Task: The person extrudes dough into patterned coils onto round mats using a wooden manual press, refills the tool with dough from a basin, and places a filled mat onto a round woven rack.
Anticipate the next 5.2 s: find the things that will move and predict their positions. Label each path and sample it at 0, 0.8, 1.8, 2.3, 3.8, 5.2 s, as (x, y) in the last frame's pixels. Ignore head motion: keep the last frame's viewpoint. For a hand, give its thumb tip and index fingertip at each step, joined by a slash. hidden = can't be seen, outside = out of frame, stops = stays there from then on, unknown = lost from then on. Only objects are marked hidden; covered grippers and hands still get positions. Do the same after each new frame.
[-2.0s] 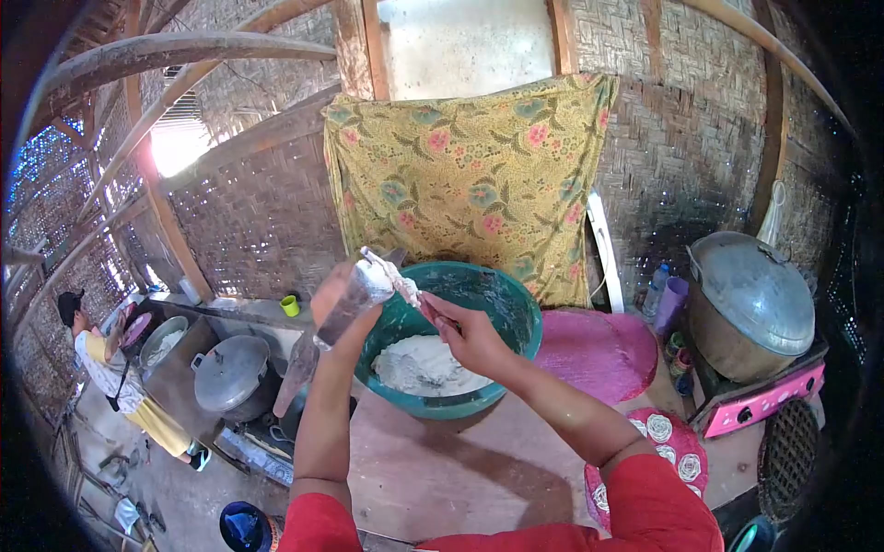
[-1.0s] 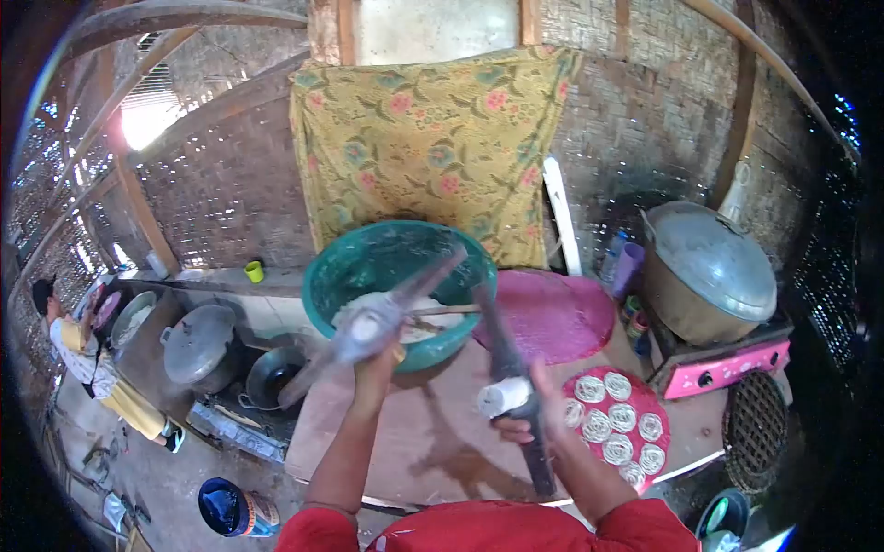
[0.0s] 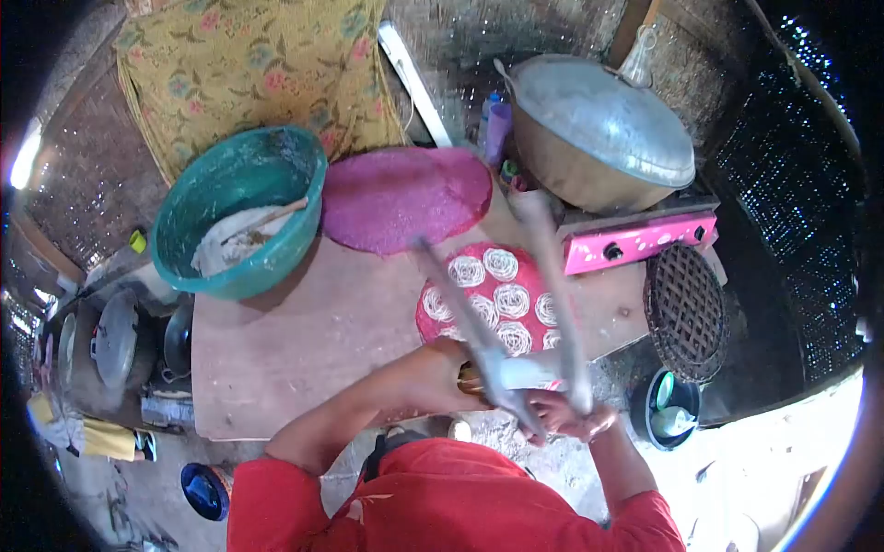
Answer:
wooden press half with brass cylinder: (489, 364) (725, 358) (529, 364) (469, 338) (485, 352) (434, 354)
wooden press half with white plunger: (569, 352) (761, 372) (574, 352) (483, 320) (491, 330) (440, 334)
round pink mat with dough coils: (489, 304) (500, 327) (406, 333) stops
left hand: (492, 401)/(498, 368) (476, 408)/(477, 402) (462, 179)/(561, 179) (384, 251)/(412, 248) (397, 257)/(418, 264) (343, 269)/(365, 277)
right hand: (608, 423)/(522, 399) (725, 412)/(687, 374) (631, 356)/(535, 405) (529, 332)/(523, 364) (545, 345)/(536, 373) (498, 344)/(503, 382)

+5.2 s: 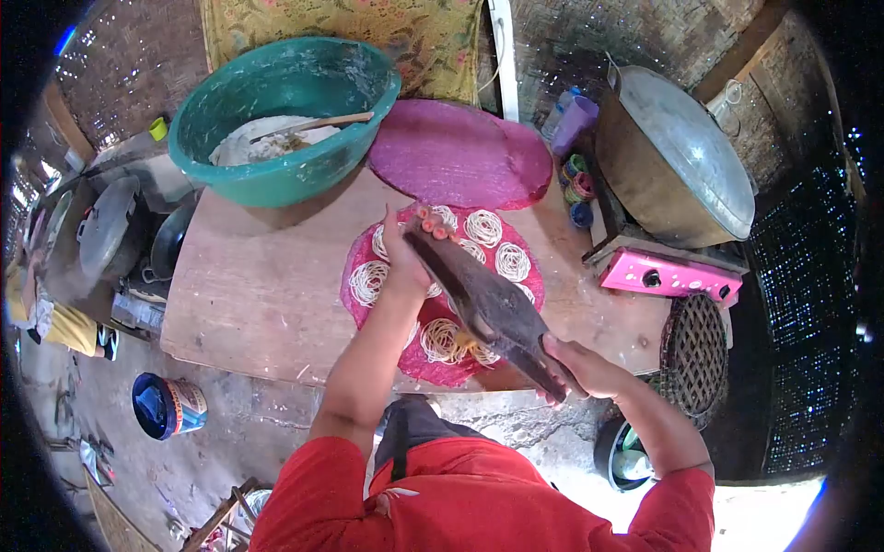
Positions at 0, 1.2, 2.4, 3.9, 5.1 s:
wooden press half with brass cylinder: (478, 328) hidden (224, 291) (346, 332) (346, 332)
wooden press half with white plunger: (499, 306) (420, 302) (231, 263) (264, 265) (264, 265)
dark round woven rack: (693, 359) (693, 359) (693, 359) (802, 365) (778, 355)
round woven rack with blue handles: hidden hidden hidden (739, 374) (731, 347)
left hand: (393, 202)/(418, 218) (241, 190)/(265, 221) (113, 246)/(142, 229) (664, 350)/(660, 338) (682, 389)/(700, 370)
right hand: (549, 336)/(535, 379) (431, 374)/(423, 354) (528, 336)/(532, 330) (768, 418)/(771, 413) (768, 412)/(769, 400)

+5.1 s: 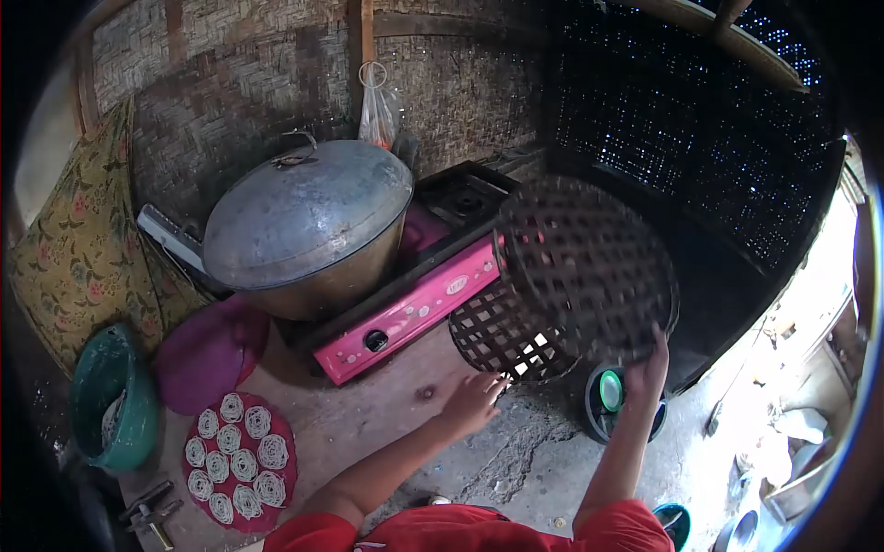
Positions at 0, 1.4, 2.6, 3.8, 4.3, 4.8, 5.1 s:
wooden press half with brass cylinder: (156, 519) (156, 519) hidden hidden hidden outside (242, 533)
wooden press half with white plunger: (146, 501) (146, 501) hidden hidden hidden outside (242, 515)
dark round woven rack: (586, 269) (478, 234) stops
round woven rack with blue handles: (511, 324) (482, 410) hidden hidden (158, 527) stops
left hand: (501, 406)/(506, 371) (414, 453)/(416, 439) unknown
right hand: (652, 326)/(643, 310) (574, 409)/(566, 402) (105, 505)/(105, 507) unknown

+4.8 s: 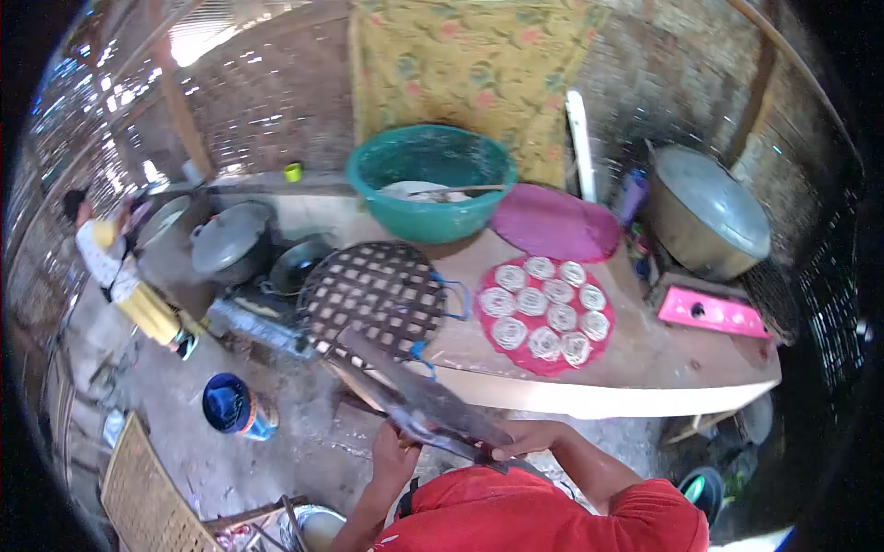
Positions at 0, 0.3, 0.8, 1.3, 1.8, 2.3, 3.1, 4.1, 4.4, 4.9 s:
wooden press half with brass cylinder: (412, 426) (581, 360) (663, 335) stops
wooden press half with white plunger: (428, 399) (586, 346) (646, 339) stops
round pink mat with dough coils: (544, 313) (544, 313) (545, 315) (540, 320) (549, 312) (486, 272) (370, 304) stops
left hand: (425, 440)/(413, 426) (503, 364)/(496, 335) (481, 290)/(471, 276) (481, 284)/(472, 285) (503, 270)/(500, 273) (394, 254)/(394, 253) (290, 307)/(291, 314) (283, 308)/(281, 308) (298, 305)/(293, 302) (296, 320)/(294, 319)
right hand: (493, 456)/(471, 440) (594, 425)/(601, 391) (654, 372)/(683, 350) (620, 316)/(619, 319) (622, 302)/(622, 307) (579, 244)/(578, 246) (436, 257)/(442, 261) (593, 250)/(592, 254) (645, 248)/(644, 254) (644, 255)/(639, 261)

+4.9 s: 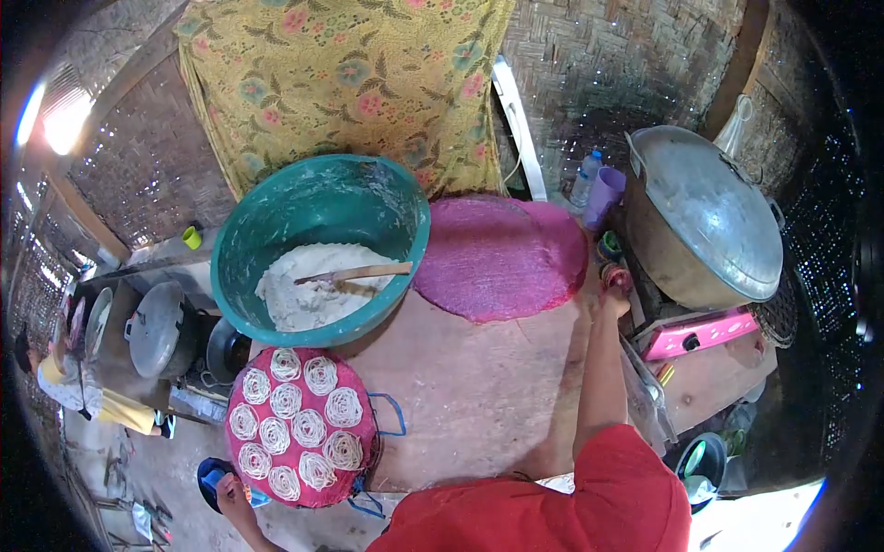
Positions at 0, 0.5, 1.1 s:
stack of colored plastic rings: (616, 279) (475, 359) (257, 526)
left hand: (233, 480)/(231, 475) (278, 462)/(268, 447) (263, 525)/(256, 504)
right hand: (622, 278)/(615, 282) (488, 359)/(477, 356) (291, 481)/(289, 476)

